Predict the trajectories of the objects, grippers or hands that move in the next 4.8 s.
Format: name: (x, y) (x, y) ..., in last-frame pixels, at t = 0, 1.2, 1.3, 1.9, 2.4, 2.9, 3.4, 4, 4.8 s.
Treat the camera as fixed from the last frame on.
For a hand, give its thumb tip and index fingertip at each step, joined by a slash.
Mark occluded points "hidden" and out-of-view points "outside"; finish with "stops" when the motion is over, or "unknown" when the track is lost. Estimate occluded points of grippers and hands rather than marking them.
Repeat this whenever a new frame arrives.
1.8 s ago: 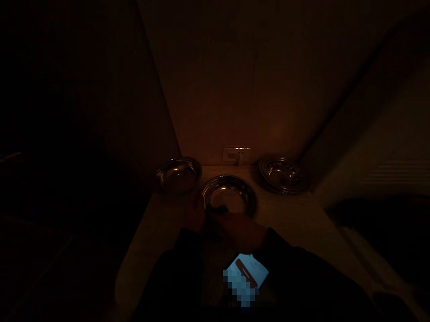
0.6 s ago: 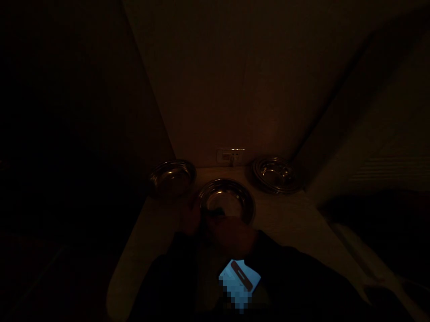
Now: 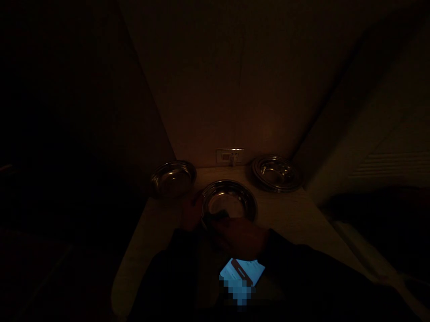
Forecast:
left hand: (203, 194)/(205, 190) (196, 197)/(197, 191) (196, 198)/(196, 191) (197, 198)/(200, 192) stops
right hand: (215, 239)/(212, 232) (211, 229)/(209, 223) (213, 231)/(211, 224) (208, 228)/(208, 223) (209, 229)/(209, 224) (212, 234)/(209, 229) (211, 234)/(210, 228) (221, 239)/(212, 227) (221, 234)/(217, 228)

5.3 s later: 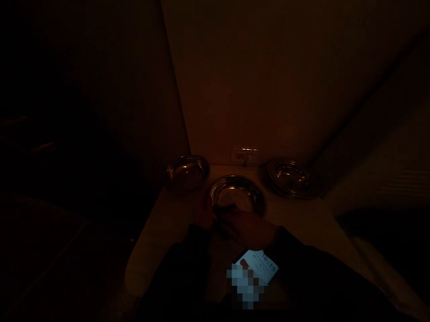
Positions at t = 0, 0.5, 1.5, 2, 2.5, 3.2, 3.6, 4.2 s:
dark cleaning cloth: (224, 216) (234, 221) (227, 218) (232, 221) (224, 215) (221, 212) (230, 220) (221, 211)
right hand: (222, 226)/(217, 221) (235, 233)/(231, 229) (225, 230)/(221, 225) (231, 234)/(224, 224) (223, 228)/(218, 219) (217, 221)/(213, 217) (230, 231)/(225, 226) (215, 221)/(213, 217)

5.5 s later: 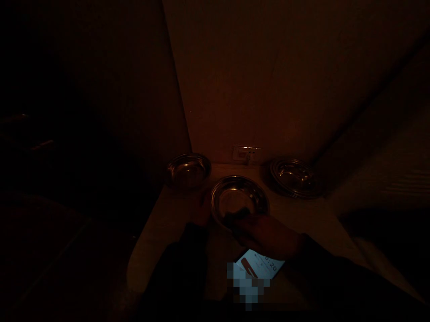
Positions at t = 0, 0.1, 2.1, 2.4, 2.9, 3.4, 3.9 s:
dark cleaning cloth: (237, 221) (237, 220) (235, 224) (220, 212) (238, 226) (224, 219) (228, 223)
right hand: (240, 239)/(233, 229) (237, 237)/(232, 226) (235, 237)/(229, 234) (214, 221)/(212, 219) (239, 243)/(233, 238) (218, 231)/(214, 226) (228, 241)/(220, 228)

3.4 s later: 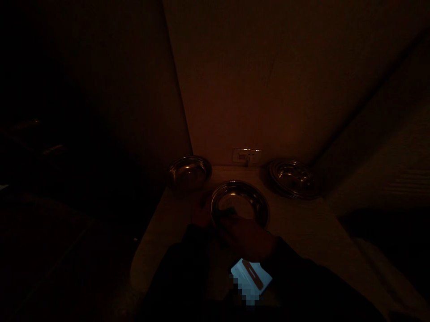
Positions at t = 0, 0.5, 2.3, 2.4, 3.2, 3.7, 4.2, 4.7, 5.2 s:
dark cleaning cloth: (224, 220) (229, 224) (223, 214) (226, 216) (222, 214) (223, 215) (225, 217) (236, 224) (228, 219)
right hand: (219, 231)/(215, 227) (229, 241)/(221, 229) (219, 223)/(217, 223) (221, 226)/(219, 226) (218, 225)/(216, 223) unknown

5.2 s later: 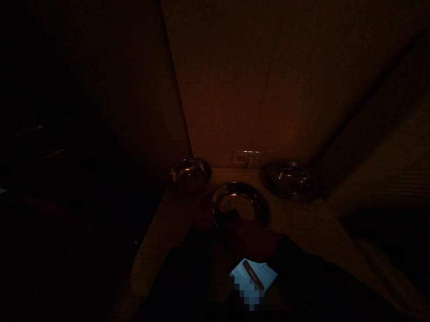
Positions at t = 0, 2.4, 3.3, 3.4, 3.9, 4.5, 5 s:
dark cleaning cloth: (228, 221) (237, 228) (237, 228) (237, 228) (238, 230) (221, 221) (232, 229)
right hand: (224, 236)/(221, 231) (243, 248)/(231, 236) (240, 239)/(229, 227) (239, 239)/(229, 227) (244, 242)/(232, 235) (219, 227)/(217, 224) (232, 241)/(227, 234)

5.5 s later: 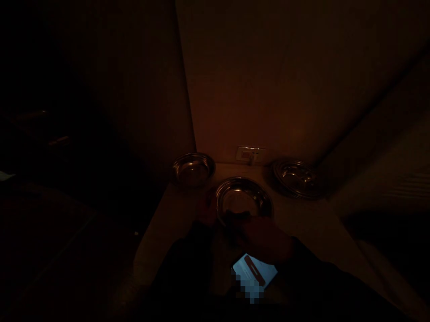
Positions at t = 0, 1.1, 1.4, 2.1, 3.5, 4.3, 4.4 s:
dark cleaning cloth: (236, 224) (238, 225) (227, 216) hidden (237, 226) (233, 222) (233, 222)
right hand: (236, 233)/(232, 230) (238, 237)/(230, 229) (222, 225)/(220, 221) unknown

